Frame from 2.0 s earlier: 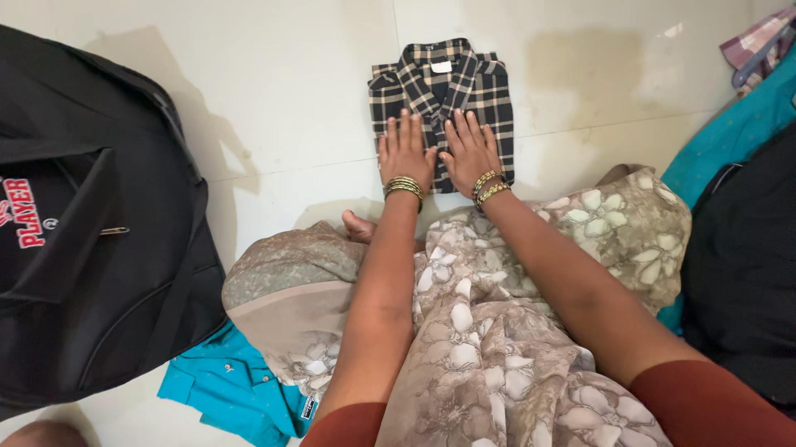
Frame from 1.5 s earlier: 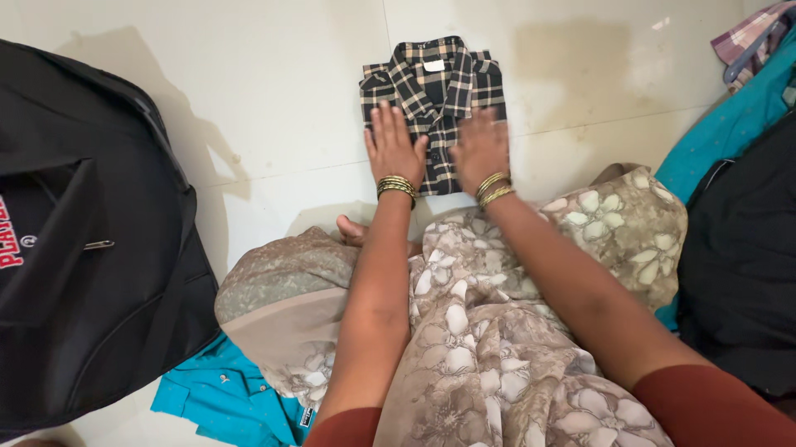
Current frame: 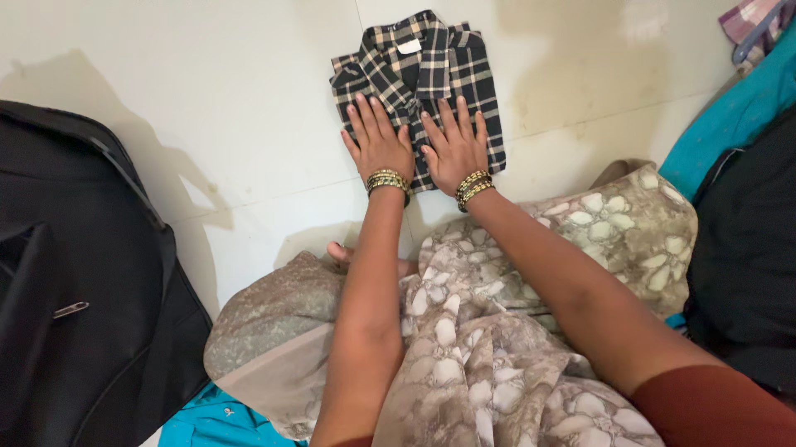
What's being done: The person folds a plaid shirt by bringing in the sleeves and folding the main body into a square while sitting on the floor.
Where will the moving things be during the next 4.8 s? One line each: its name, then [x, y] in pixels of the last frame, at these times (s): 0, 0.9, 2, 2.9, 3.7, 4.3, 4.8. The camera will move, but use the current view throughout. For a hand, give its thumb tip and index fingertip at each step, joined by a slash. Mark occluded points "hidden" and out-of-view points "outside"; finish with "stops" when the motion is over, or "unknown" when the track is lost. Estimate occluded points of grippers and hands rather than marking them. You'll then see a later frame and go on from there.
black and beige plaid shirt: [418, 106] [418, 106] [418, 106] [418, 106] [412, 85] [417, 77] [417, 77]
left hand: [401, 122]/[368, 95] [416, 114]/[402, 78] [426, 157]/[415, 120] [392, 79]/[356, 33] [397, 97]/[394, 92] [404, 70]/[409, 60] [413, 65]/[408, 55]
right hand: [426, 148]/[426, 114] [430, 130]/[432, 94] [430, 128]/[429, 93] [430, 130]/[429, 92] [432, 127]/[428, 111] [435, 84]/[416, 62] [437, 76]/[427, 60]

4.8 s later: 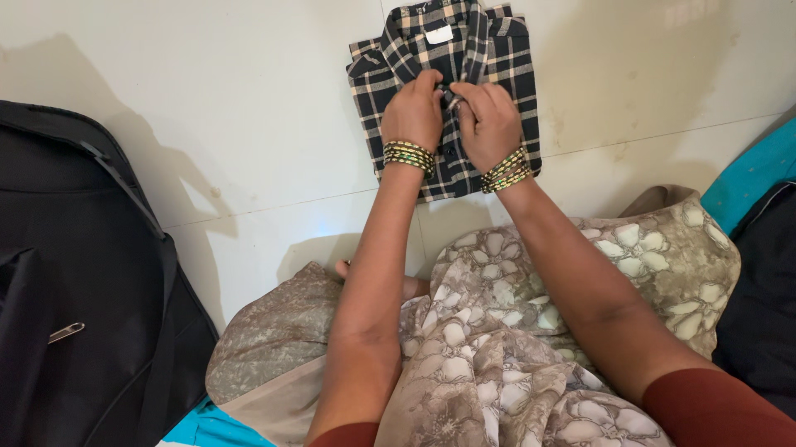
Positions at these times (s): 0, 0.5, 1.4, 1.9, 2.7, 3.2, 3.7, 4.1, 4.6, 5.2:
left hand: [439, 88]/[435, 77] [436, 106]/[446, 92] [435, 115]/[441, 95] [434, 118]/[439, 99] [432, 123]/[435, 108] [436, 138]/[435, 108] [435, 146]/[433, 114] [436, 144]/[436, 112] [437, 148]/[434, 114] [429, 139]/[409, 102]
right hand: [465, 102]/[456, 86] [472, 121]/[452, 104] outside [413, 48]/[410, 3] [431, 124]/[442, 83] [483, 120]/[506, 81] [441, 160]/[448, 116] [487, 127]/[514, 93] [468, 93]/[485, 30] [451, 101]/[462, 68]

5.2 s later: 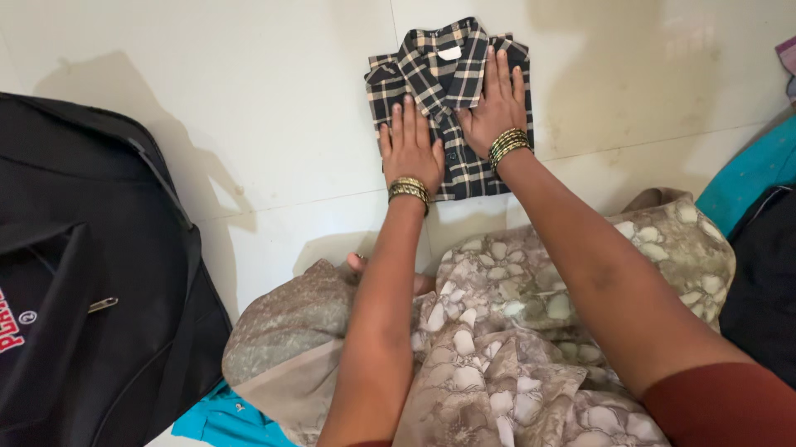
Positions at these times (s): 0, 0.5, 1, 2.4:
black and beige plaid shirt: [450, 114] [452, 114] [450, 158] outside
left hand: [440, 142]/[421, 107] [408, 95]/[356, 79] [407, 172]/[372, 166] outside
right hand: [461, 106]/[471, 75] [486, 86]/[519, 46] [481, 146]/[513, 129] [552, 234]/[540, 218]

